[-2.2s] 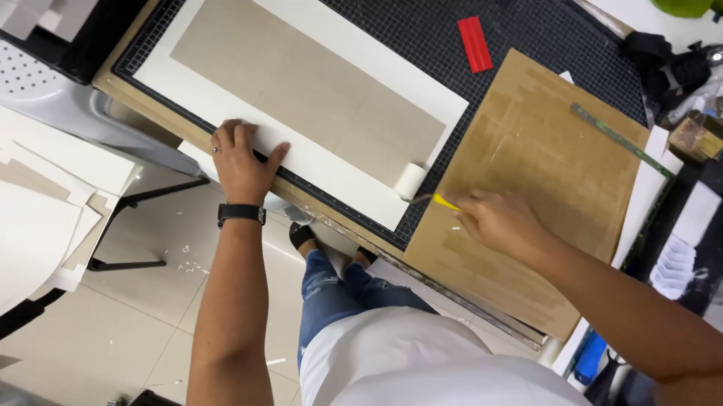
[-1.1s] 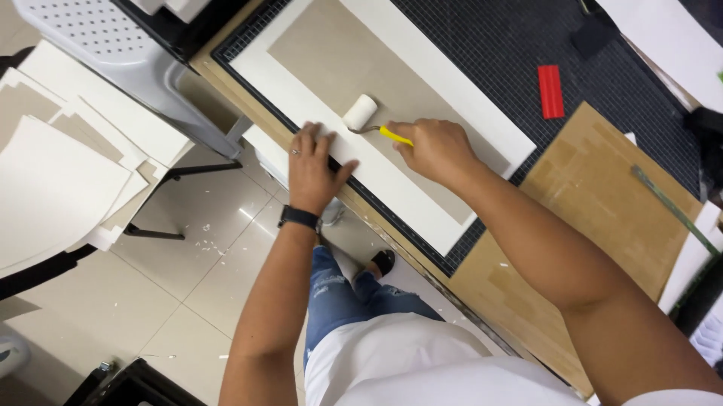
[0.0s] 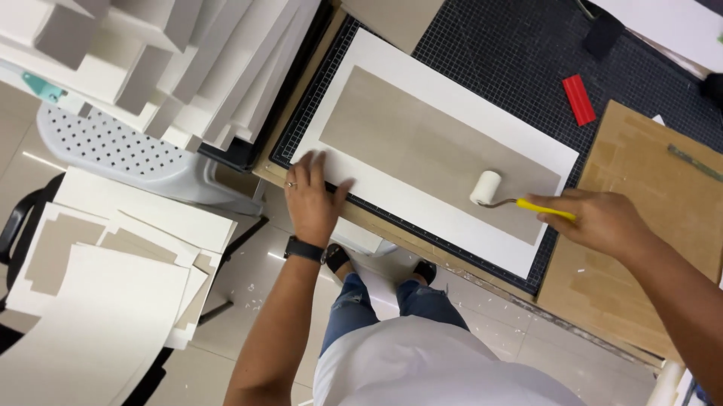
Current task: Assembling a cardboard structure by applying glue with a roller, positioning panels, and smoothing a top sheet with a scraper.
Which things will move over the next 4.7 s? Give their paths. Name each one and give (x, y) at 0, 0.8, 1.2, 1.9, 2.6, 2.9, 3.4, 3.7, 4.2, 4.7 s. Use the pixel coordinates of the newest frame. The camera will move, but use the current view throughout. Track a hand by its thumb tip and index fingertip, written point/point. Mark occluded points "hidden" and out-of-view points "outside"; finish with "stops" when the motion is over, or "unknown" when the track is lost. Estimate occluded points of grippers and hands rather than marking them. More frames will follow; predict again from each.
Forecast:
small glue roller with yellow handle: (519, 203) (528, 211) (582, 220) (556, 201) (532, 213) (513, 246) (504, 245) (502, 175) (485, 159) (443, 167)
left hand: (353, 179)/(322, 153) (351, 183)/(316, 137) (353, 186)/(323, 127) (353, 184)/(335, 119) (353, 186)/(331, 118) (351, 183)/(332, 117) (349, 182)/(331, 116) (351, 183)/(333, 115) (347, 181)/(331, 115) (345, 181)/(322, 111)
right hand: (545, 220)/(526, 200) (548, 228)/(533, 208) (586, 248)/(592, 225) (552, 219)/(560, 205) (528, 232)/(535, 213) (506, 267)/(515, 251) (501, 270)/(506, 250) (494, 192)/(502, 179) (478, 178)/(488, 165) (434, 187)/(444, 173)

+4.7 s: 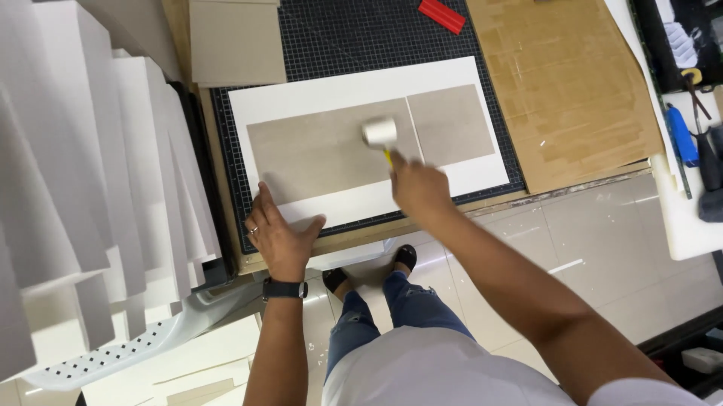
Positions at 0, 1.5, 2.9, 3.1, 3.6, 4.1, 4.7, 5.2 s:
small glue roller with yellow handle: (387, 153) (309, 153) (270, 191) (274, 207) (294, 227) (527, 154) (496, 147) (470, 90)
left hand: (321, 221)/(259, 184) (314, 223)/(254, 190) (294, 232)/(240, 203) (288, 242)/(242, 220) (281, 244)/(244, 221) (272, 219)/(245, 196) (291, 214)/(283, 200) (323, 185)/(310, 157)
right hand: (393, 175)/(392, 156) (314, 171)/(317, 153) (281, 213)/(280, 193) (282, 230)/(290, 213) (308, 241)/(307, 227) (537, 175)/(534, 157) (508, 165)/(502, 144) (479, 111)/(475, 90)

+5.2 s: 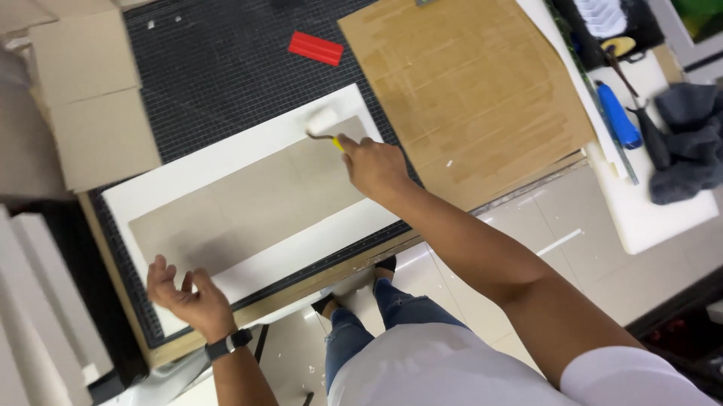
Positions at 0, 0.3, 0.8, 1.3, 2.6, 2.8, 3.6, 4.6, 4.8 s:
small glue roller with yellow handle: (336, 140) (558, 45) (626, 32) hidden hidden hidden hidden hidden hidden
square grey cardboard panel: (186, 242) (186, 242) (186, 242) (186, 242) (192, 244) (188, 255) (141, 249) (167, 248) (166, 248)
left hand: (193, 279)/(159, 264) (179, 267)/(160, 263) (194, 285)/(183, 286) (142, 283)/(127, 273) (149, 271)/(130, 256) (146, 281)/(133, 269) (114, 296)/(103, 273) (145, 285)/(144, 264) (146, 284)/(145, 264)
right hand: (350, 160)/(342, 138) (558, 69)/(572, 51) (631, 44)/(641, 32) (538, 53)/(540, 48) (248, 287)/(253, 261) (254, 275)/(250, 254) (207, 228)/(206, 229) (226, 234)/(226, 221) (227, 234)/(225, 221)

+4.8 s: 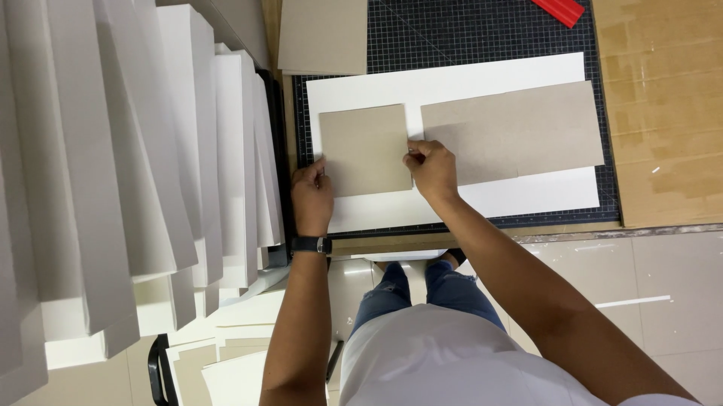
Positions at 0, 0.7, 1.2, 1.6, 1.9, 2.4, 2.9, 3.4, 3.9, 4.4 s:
square grey cardboard panel: (470, 138) (470, 138) (470, 138) (470, 138) (470, 138) (470, 138) (475, 148) (493, 128) (490, 117) (483, 117)
left hand: (322, 178)/(324, 159) (322, 179)/(322, 159) (320, 180)/(322, 159) (324, 180)/(321, 160) (347, 174)/(347, 148) (461, 111)/(466, 84) (446, 112)/(453, 85) (434, 117)/(447, 89) (452, 177)/(437, 144) (433, 162)/(429, 132)
right hand: (408, 157)/(409, 144) (407, 159)/(408, 145) (406, 159)/(408, 145) (407, 160)/(406, 150) (412, 146)/(408, 136) (484, 201)/(499, 187) (488, 200)/(507, 183) (511, 132)/(563, 112) (495, 121)/(529, 82) (522, 124)/(533, 109)

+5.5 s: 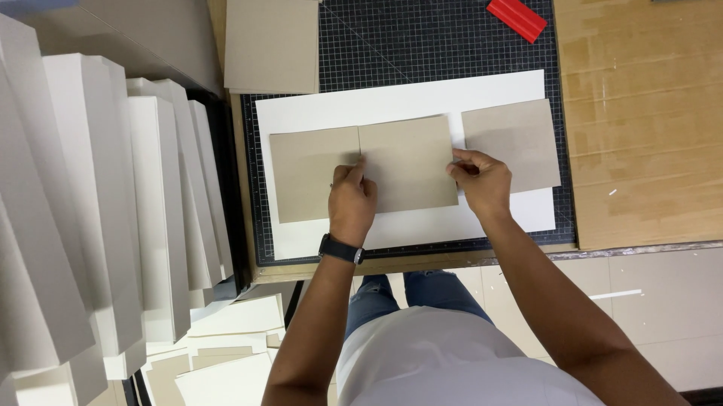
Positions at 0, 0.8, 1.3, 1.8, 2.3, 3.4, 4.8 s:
left hand: (361, 183)/(362, 161) (360, 182)/(361, 163) (360, 183)/(361, 160) (362, 183)/(363, 149) (367, 167)/(363, 134) (362, 146)/(361, 126) (392, 162)/(389, 139)
right hand: (452, 169)/(453, 153) (451, 168)/(453, 153) (448, 172)/(450, 153) (450, 173)/(452, 154) (448, 174)/(451, 154) (448, 175)/(450, 154) (412, 197)/(432, 174)

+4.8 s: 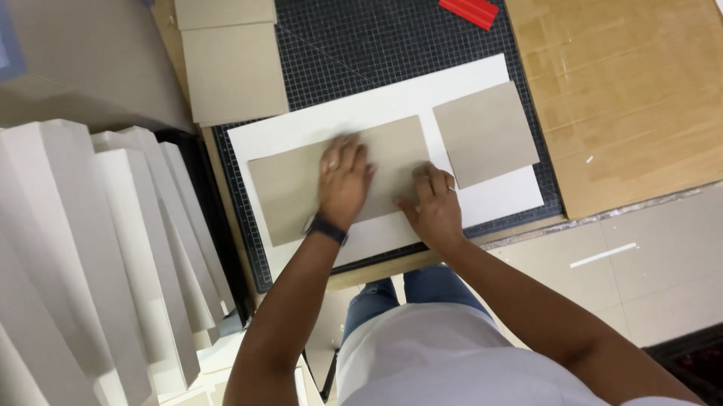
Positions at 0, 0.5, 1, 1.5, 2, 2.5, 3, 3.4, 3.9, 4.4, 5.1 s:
square grey cardboard panel: (486, 134) (486, 134) (484, 134) (502, 133) (533, 116) (485, 140) (474, 147) stops
left hand: (374, 169)/(366, 146) (428, 152)/(418, 121) (464, 164)/(445, 118) (444, 166)/(430, 131) (461, 170)/(461, 137) (439, 168)/(440, 143) (429, 172)/(429, 153) (429, 169)/(428, 151) (431, 168)/(430, 153) (432, 168)/(430, 150) (435, 158)/(423, 112)
right hand: (398, 199)/(414, 174) (426, 220)/(429, 205) (524, 142)/(534, 120) (557, 134)/(558, 112) (580, 99)/(586, 90) (528, 138)/(535, 121) (516, 143)/(520, 127) (515, 141)/(517, 125) stops

